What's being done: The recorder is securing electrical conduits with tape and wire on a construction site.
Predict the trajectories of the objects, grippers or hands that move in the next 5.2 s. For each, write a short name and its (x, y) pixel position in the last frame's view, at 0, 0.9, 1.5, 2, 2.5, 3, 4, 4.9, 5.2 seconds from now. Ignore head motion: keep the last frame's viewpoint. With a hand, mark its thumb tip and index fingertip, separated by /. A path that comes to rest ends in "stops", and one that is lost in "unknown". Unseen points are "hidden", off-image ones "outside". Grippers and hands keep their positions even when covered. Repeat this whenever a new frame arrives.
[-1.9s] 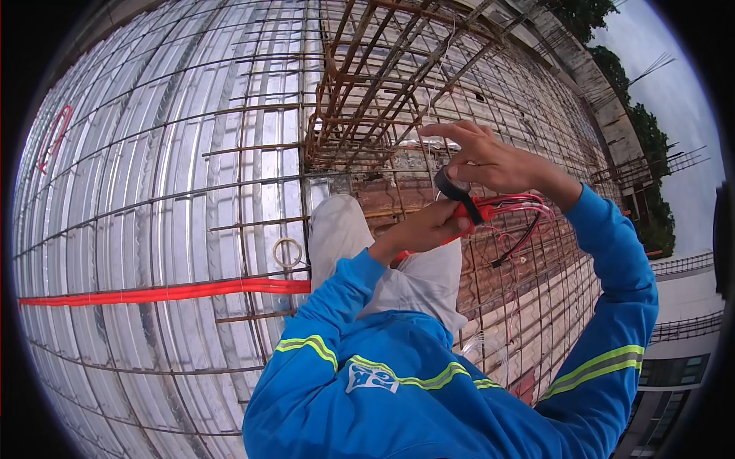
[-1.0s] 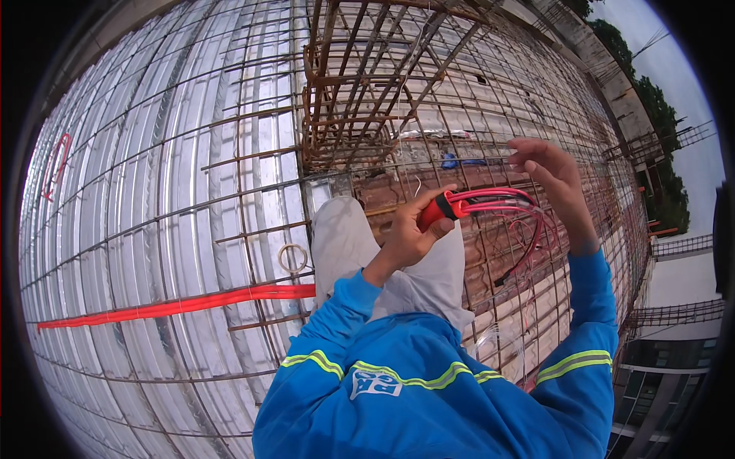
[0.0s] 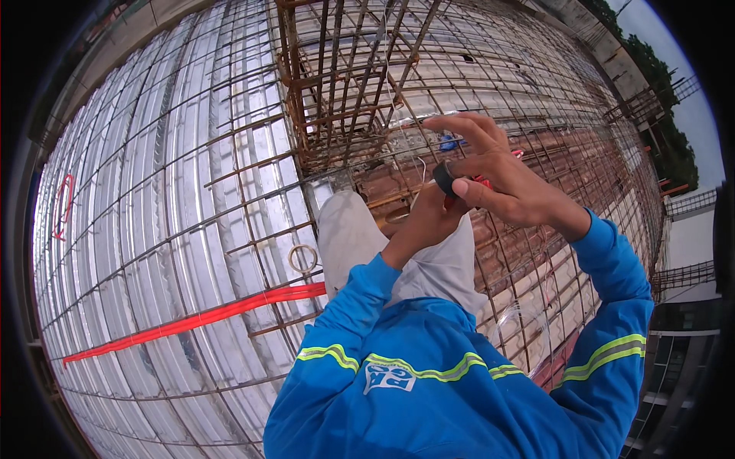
black electrical tape roll: (447, 178) (456, 171) (470, 202) (445, 158) (441, 167) (462, 198) (479, 220) (425, 168) (442, 181)
orange conduit bundle with red wires: (455, 196) (433, 194) (425, 175) (456, 194) (435, 203) (418, 188) (429, 187) (423, 203) (428, 196)
left hand: (474, 197)/(468, 176) (458, 202)/(442, 158) (448, 180)/(430, 152) (456, 180)/(456, 186) (426, 168)/(440, 194) (450, 190)/(428, 169) (456, 192)/(444, 168) (425, 172)/(408, 176) (463, 204)/(450, 175)
right hand: (460, 184)/(462, 176) (478, 221)/(479, 195) (472, 228)/(477, 205) (447, 132)/(452, 144) (449, 188)/(448, 176) (459, 208)/(451, 177) (487, 236)/(492, 218) (437, 192)/(436, 171) (460, 203)/(454, 181)

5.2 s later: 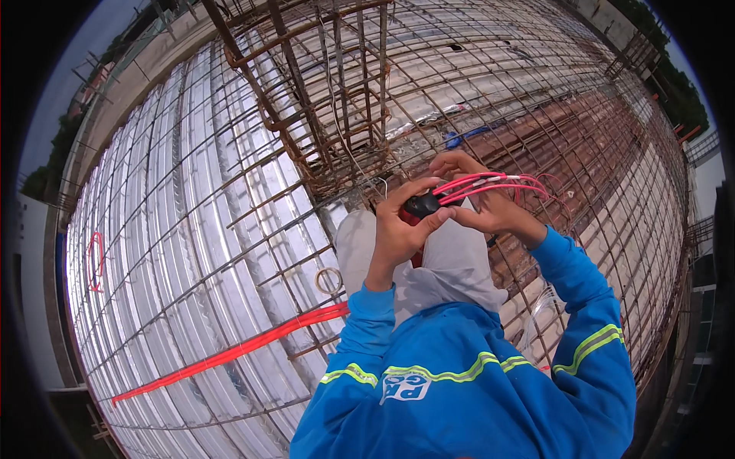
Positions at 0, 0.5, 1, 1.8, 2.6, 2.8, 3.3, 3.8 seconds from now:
black electrical tape roll: (428, 190) (460, 205) (480, 210) (443, 179) (451, 168) hidden hidden hidden
orange conduit bundle with red wires: (416, 209) (418, 203) (431, 190) (476, 197) (448, 206) (451, 206) (443, 195) (437, 199)
left hand: (451, 210)/(434, 183) (444, 196)/(430, 185) (455, 199)/(440, 183) (487, 212)/(477, 183) (462, 205)/(445, 182) (471, 213)/(458, 185) (461, 202)/(453, 171) (470, 206)/(449, 174)
right hand: (449, 210)/(439, 188) (448, 223)/(441, 190) (471, 214)/(474, 196) (463, 190)/(454, 177) (458, 145)/(453, 174) (465, 162)/(464, 187) (470, 183)/(467, 170) (459, 204)/(450, 167)

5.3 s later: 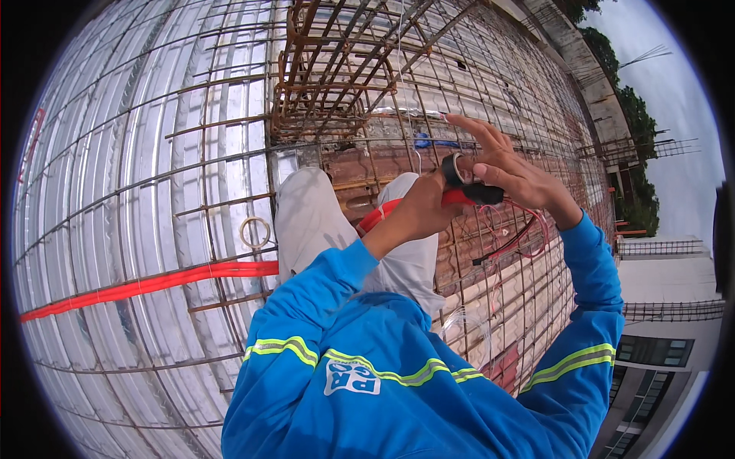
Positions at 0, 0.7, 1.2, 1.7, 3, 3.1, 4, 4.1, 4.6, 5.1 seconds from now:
black electrical tape roll: (457, 171) (449, 156) (461, 171) (464, 209) (424, 162) (427, 162) (433, 201) (433, 201) (431, 211) (454, 219)
orange conduit bundle with red wires: (463, 195) (446, 179) (450, 182) (440, 176) (417, 189) (421, 188) (419, 185) (416, 184) (406, 177) (414, 176)
left hand: (466, 211)/(464, 179) (457, 194)/(458, 150) (458, 196)/(457, 161) (449, 182)/(447, 156) (425, 164)/(416, 164) (430, 173)/(419, 164) (441, 192)/(429, 159) (439, 195)/(430, 162) (428, 184)/(414, 159) (439, 188)/(428, 162)
right hand: (479, 169)/(456, 129) (478, 202)/(481, 187) (456, 197)/(464, 177) (468, 226)/(468, 204) (422, 185)/(430, 167) (423, 186)/(432, 167) (422, 212)/(432, 181) (422, 213)/(431, 181) (424, 223)/(434, 193) (451, 228)/(461, 221)

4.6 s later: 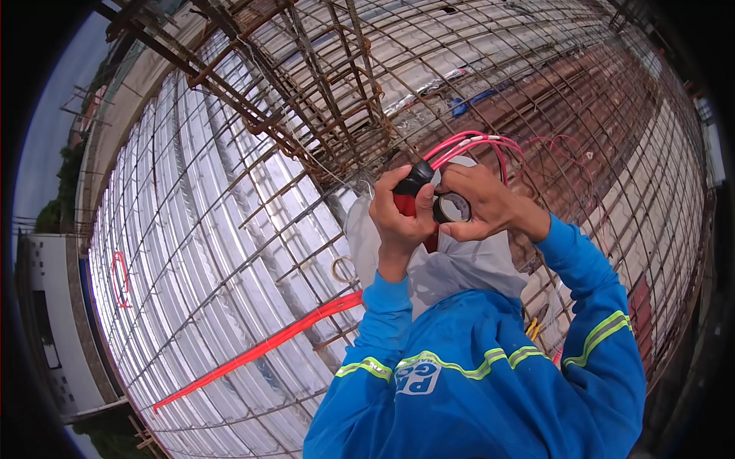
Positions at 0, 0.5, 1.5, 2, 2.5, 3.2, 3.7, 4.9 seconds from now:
black electrical tape roll: (451, 209) (477, 206) (427, 166) (446, 187) (464, 207) (486, 209) (443, 159) (430, 163)
orange conduit bundle with red wires: (408, 190) (418, 183) (433, 208) (422, 213) (425, 203) (425, 196) (435, 198) (412, 202)
left hand: (434, 185)/(407, 168) (444, 185)/(428, 159) (422, 175)/(435, 195) (455, 209)/(437, 172) (443, 187)/(432, 177) (457, 196)/(447, 170) (459, 187)/(445, 183) (437, 188)/(414, 174)
right hand: (449, 225)/(447, 189) (477, 218)/(487, 204) (469, 219)/(468, 203) (447, 214)/(439, 182) (456, 232)/(440, 188) (487, 214)/(488, 211) (452, 180)/(457, 171) (449, 181)/(445, 161)

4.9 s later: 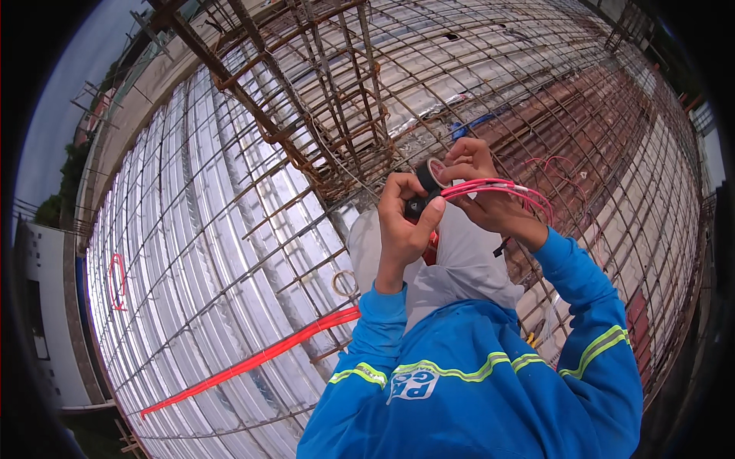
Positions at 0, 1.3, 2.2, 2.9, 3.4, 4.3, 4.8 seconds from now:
black electrical tape roll: (432, 174) (481, 227) (455, 184) (461, 170) (464, 162) hidden hidden
orange conduit bundle with red wires: (416, 209) (436, 215) (443, 210) (442, 187) (431, 164) (420, 170) (437, 152)
left hand: (439, 196)/(417, 183) (462, 223)/(453, 205) (432, 169)/(433, 198) (468, 177)/(455, 157) (454, 133)/(451, 128) (444, 111)/(449, 157) (462, 119)/(464, 139)
right hand: (449, 191)/(445, 173) (486, 238)/(469, 211) (472, 235)/(472, 219) (464, 182)/(462, 176) (451, 143)/(450, 151) (511, 303)/(508, 286) (505, 311)/(503, 288)

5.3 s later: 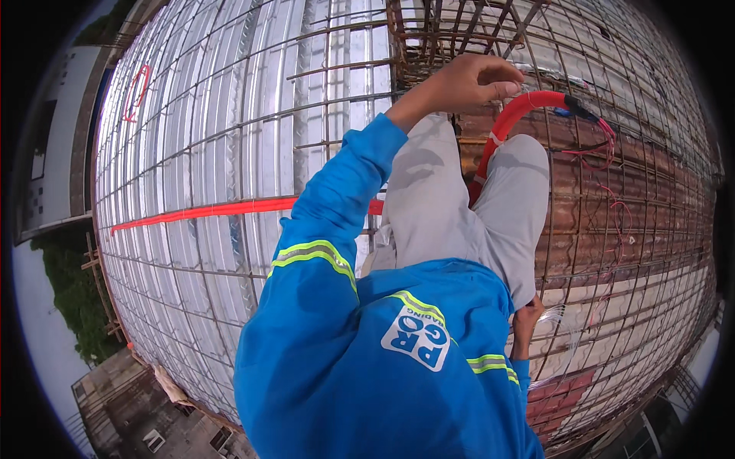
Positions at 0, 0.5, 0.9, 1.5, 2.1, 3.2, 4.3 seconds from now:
clear plastic bag: hidden (371, 238) (375, 221) (513, 187) (529, 184) (497, 246) (442, 146)
left hand: (513, 89)/(513, 78) (373, 244)/(369, 239) (362, 192)/(379, 193) (539, 140)/(527, 150) (526, 120)/(529, 134) (497, 226)/(514, 203) (449, 190)/(451, 173)
right hand: (517, 288)/(521, 277) (536, 260)/(542, 243) (403, 243)/(410, 207) (531, 192)/(538, 176) (573, 204)/(560, 187) (602, 202)/(622, 194) (613, 167)/(615, 154)

